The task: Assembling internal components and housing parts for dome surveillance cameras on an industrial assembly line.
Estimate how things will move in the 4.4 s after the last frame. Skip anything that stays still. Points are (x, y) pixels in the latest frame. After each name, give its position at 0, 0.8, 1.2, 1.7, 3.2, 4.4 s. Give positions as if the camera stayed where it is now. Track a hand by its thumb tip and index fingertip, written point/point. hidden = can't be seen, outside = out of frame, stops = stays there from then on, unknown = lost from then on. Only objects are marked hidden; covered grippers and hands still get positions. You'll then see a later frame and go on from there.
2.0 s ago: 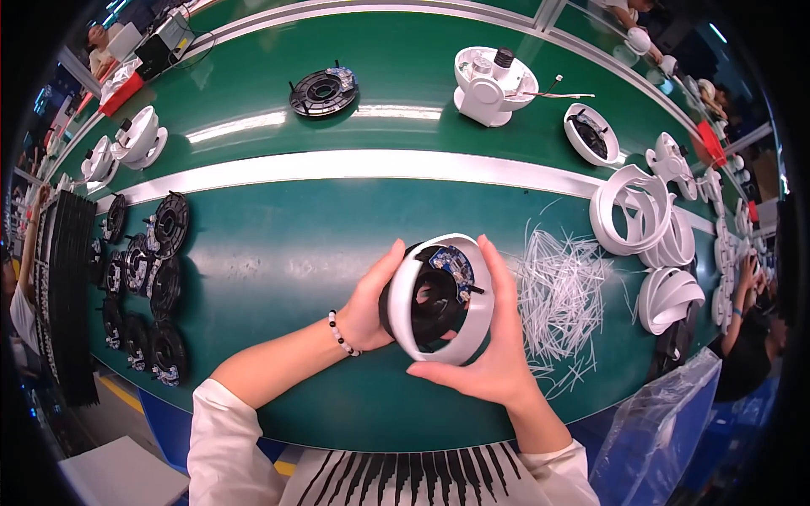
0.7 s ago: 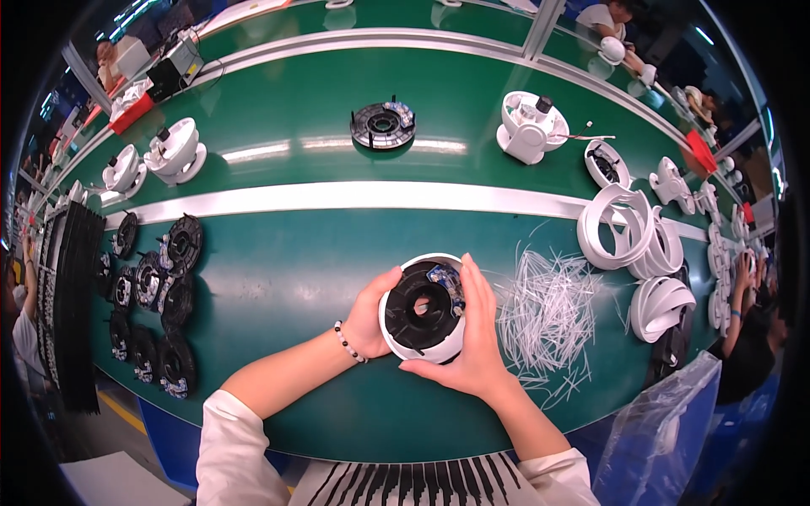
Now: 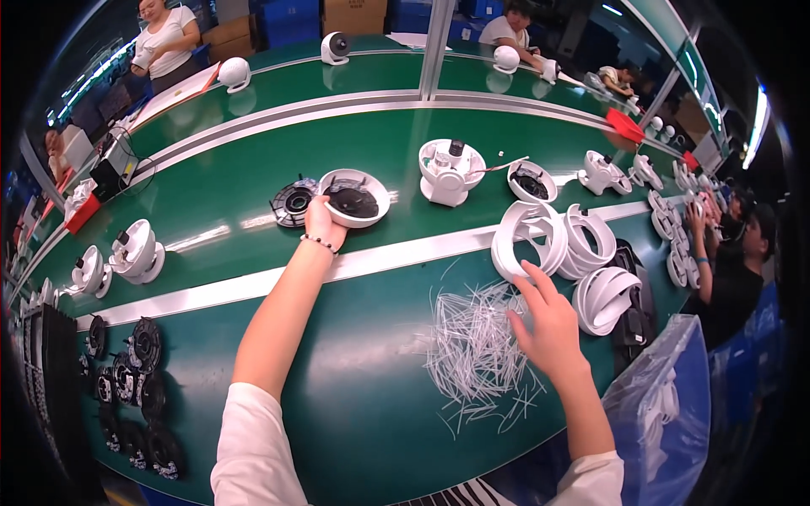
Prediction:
black disc with circuit board: (295, 204) (295, 204) (295, 204) (263, 228) (289, 335) (296, 335)
white housing ring: (610, 299) (611, 299) (609, 304) (408, 380) (328, 337) (306, 340)
left hand: (326, 194)/(339, 188) (306, 181)/(302, 179) (268, 210)/(246, 201) (275, 236)/(271, 226) (306, 303)/(354, 304) (321, 329)/(354, 320)
right hand: (517, 315)/(521, 282) (615, 288)/(625, 283) (602, 305)/(607, 312) (421, 441)/(415, 438) (335, 384)/(386, 297) (327, 384)/(367, 306)

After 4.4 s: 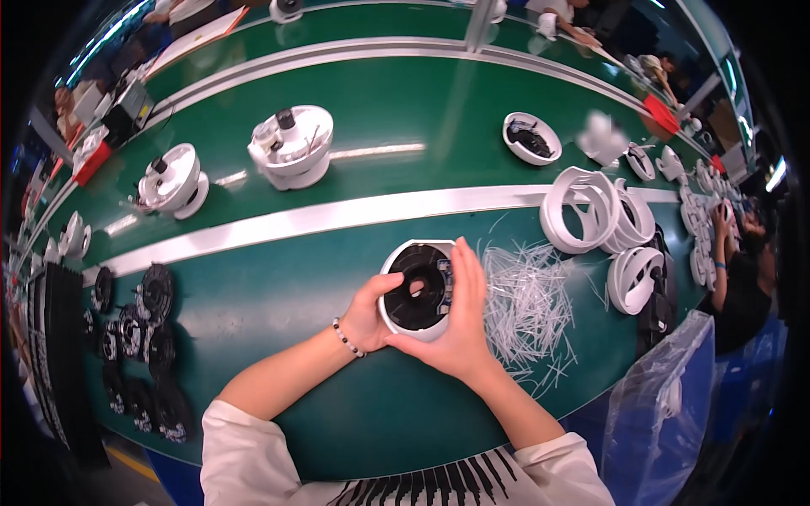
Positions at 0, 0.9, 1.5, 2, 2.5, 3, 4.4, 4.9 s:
black disc with circuit board: (418, 287) (413, 122) (232, 219) stops
white housing ring: (420, 291) (417, 117) (235, 212) stops
black disc with circuit board: (156, 292) (156, 292) (156, 292) (159, 277) (255, 231) (322, 261) (333, 340) (341, 343)
white housing ring: (635, 278) (638, 283) (613, 240) (481, 327) (370, 379) (387, 369) (350, 348) (350, 350)
left hand: (398, 273)/(429, 265) (401, 150)/(389, 141) (179, 238)/(179, 215) (155, 277)/(140, 248) (236, 249)/(225, 227) (307, 286)/(298, 255) (295, 308)/(346, 300) (296, 310)/(349, 305)
right hand: (397, 335)/(459, 252) (632, 281)/(635, 283) (585, 315)/(589, 308) (487, 352)/(473, 348) (403, 434)/(386, 419) (384, 422)/(393, 325) (344, 406)/(385, 291) (338, 415)/(382, 295)

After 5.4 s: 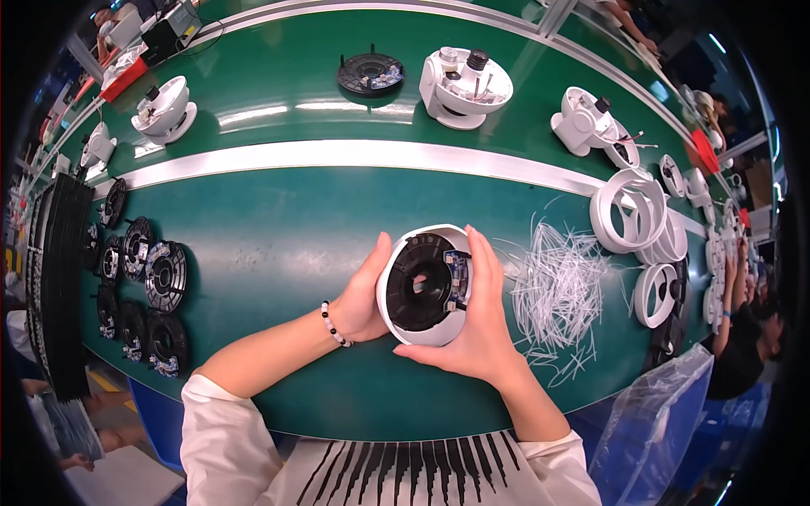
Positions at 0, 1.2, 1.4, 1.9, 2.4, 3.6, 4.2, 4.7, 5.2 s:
black disc with circuit board: (425, 282) (297, 80) (312, 68) stops
white housing ring: (428, 286) (300, 78) (313, 67) stops
black disc with circuit board: (371, 75) (371, 75) (371, 75) (444, 90) (386, 166) (367, 284) (333, 288) (329, 304) (323, 303)
white housing ring: (656, 295) (647, 293) (646, 296) (677, 321) (417, 325) (361, 285) (330, 295) (324, 309) (323, 308)
left hand: (379, 227)/(447, 246) (255, 77)/(265, 76) (282, 50)/(274, 34) (417, 71)/(407, 55) (351, 166)/(353, 149) (307, 222)/(380, 244) (287, 220)/(359, 243) (285, 220)/(357, 258) (293, 266)/(331, 267)
right hand: (405, 344)/(479, 231) (635, 304)/(640, 302) (639, 302)/(640, 303) (646, 341)/(656, 343) (424, 388)/(426, 373) (329, 351)/(403, 222) (309, 352)/(336, 235) (311, 372)/(312, 241) (308, 368)/(312, 248)

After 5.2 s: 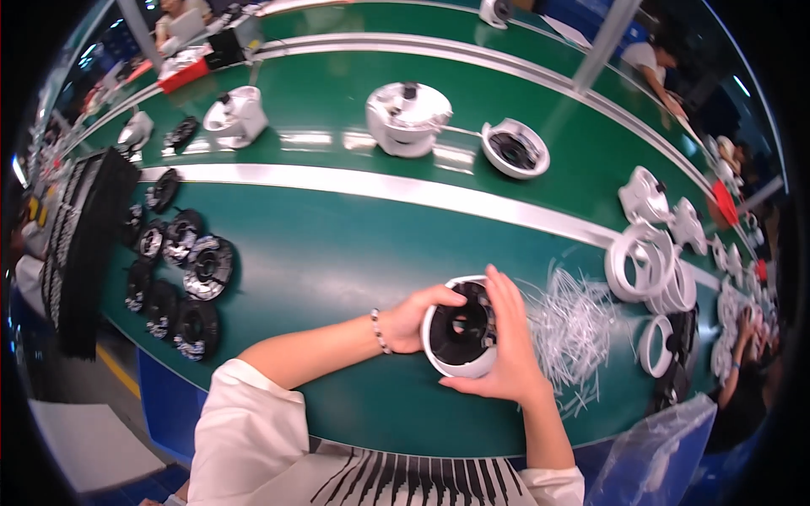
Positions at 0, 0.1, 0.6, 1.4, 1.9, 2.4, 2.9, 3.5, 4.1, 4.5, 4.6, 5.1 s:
black disc with circuit board: (461, 324) (457, 306) (312, 138) (321, 113) stops
white housing ring: (463, 328) (460, 310) (311, 139) (321, 112) stops
black disc with circuit board: (209, 267) (209, 267) (209, 267) (209, 267) (238, 258) (334, 277) (325, 249) (361, 266) (329, 264) (293, 279) (297, 273) (284, 267)
white housing ring: (657, 345) (657, 345) (657, 345) (686, 344) (621, 296) (424, 320) (409, 305) (354, 284) (332, 282) (295, 286) (282, 280) (274, 273)
left hand: (459, 293)/(481, 297) (441, 267)/(462, 274) (284, 130)/(297, 130) (176, 174)/(175, 157) (240, 282)/(235, 258) (311, 299)/(313, 234) (308, 232)/(313, 211) (340, 233)/(363, 231) (304, 226)/(350, 240) (295, 223)/(328, 253) (293, 220)/(334, 247) (284, 220)/(329, 238)
right hand: (452, 374)/(493, 283) (452, 371)/(502, 292) (635, 307)/(663, 287) (670, 353)/(670, 354) (583, 360)/(592, 353) (413, 379)/(414, 363) (377, 349)/(435, 269) (321, 329)/(388, 255) (303, 329)/(366, 253) (278, 328)/(310, 250) (271, 327)/(310, 249) (268, 321)/(315, 236)

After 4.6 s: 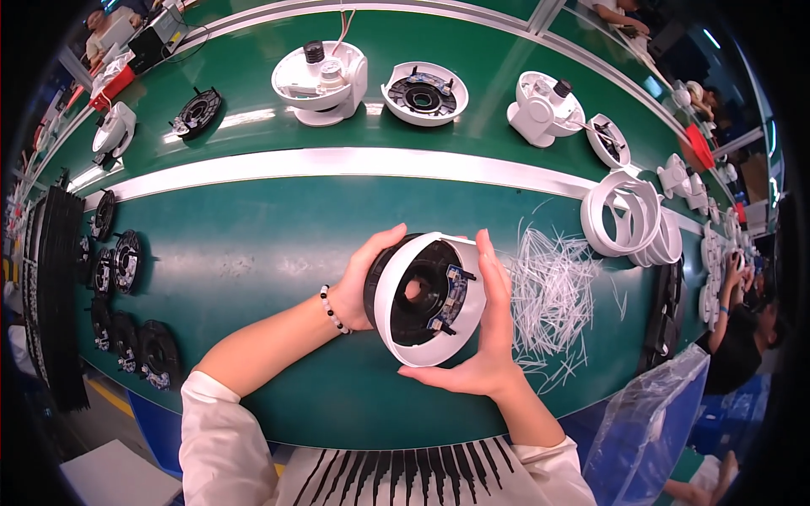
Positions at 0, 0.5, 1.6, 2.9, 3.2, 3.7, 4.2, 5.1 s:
black disc with circuit board: (414, 288) (397, 284) (376, 268) (306, 93) stops
white housing ring: (430, 300) (405, 292) (376, 270) (305, 93) stops
black disc with circuit board: (197, 113) (197, 113) (197, 113) (236, 111) (228, 143) (240, 218) (260, 202) (247, 263)
white housing ring: (620, 213) (620, 213) (620, 213) (578, 213) (553, 233) (455, 249) (387, 299) (362, 267)
left hand: (402, 224)/(455, 249) (392, 224)/(445, 239) (358, 230)/(408, 219) (228, 111)/(238, 104) (243, 160)/(247, 142) (250, 253)/(257, 213) (249, 194)/(247, 179) (204, 260)/(250, 238)
right hand: (410, 362)/(483, 253) (397, 356)/(469, 238) (364, 326)/(438, 235) (578, 242)/(576, 235) (490, 291)/(512, 285) (377, 323)/(394, 309) (323, 355)/(339, 341) (231, 320)/(262, 208)

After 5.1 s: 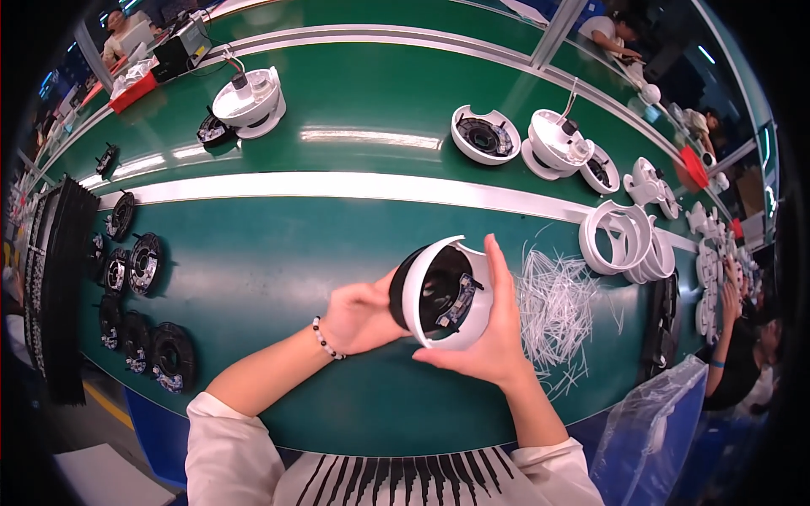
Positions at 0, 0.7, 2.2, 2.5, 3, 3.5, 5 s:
black disc with circuit board: (433, 292) (370, 300) (321, 278) (350, 186) (377, 133) (353, 128) (353, 128)
white housing ring: (448, 293) (364, 303) (314, 279) (345, 181) (377, 131) (354, 127) (354, 127)
black disc with circuit board: (216, 130) (216, 130) (216, 130) (216, 130) (216, 130) (257, 122) (232, 196)
white housing ring: (615, 237) (615, 237) (615, 237) (615, 237) (582, 241) (585, 243) (391, 293)
left hand: (393, 288)/(436, 267) (345, 255)/(396, 263) (313, 250)/(374, 256) (338, 166)/(362, 167) (377, 129)/(368, 125) (265, 112)/(267, 109) (291, 241)/(281, 199)
right hand: (423, 352)/(499, 243) (374, 371)/(433, 254) (331, 343)/(392, 252) (431, 284)/(477, 226) (563, 264)/(564, 255) (558, 265)/(558, 259) (303, 319)/(340, 232)

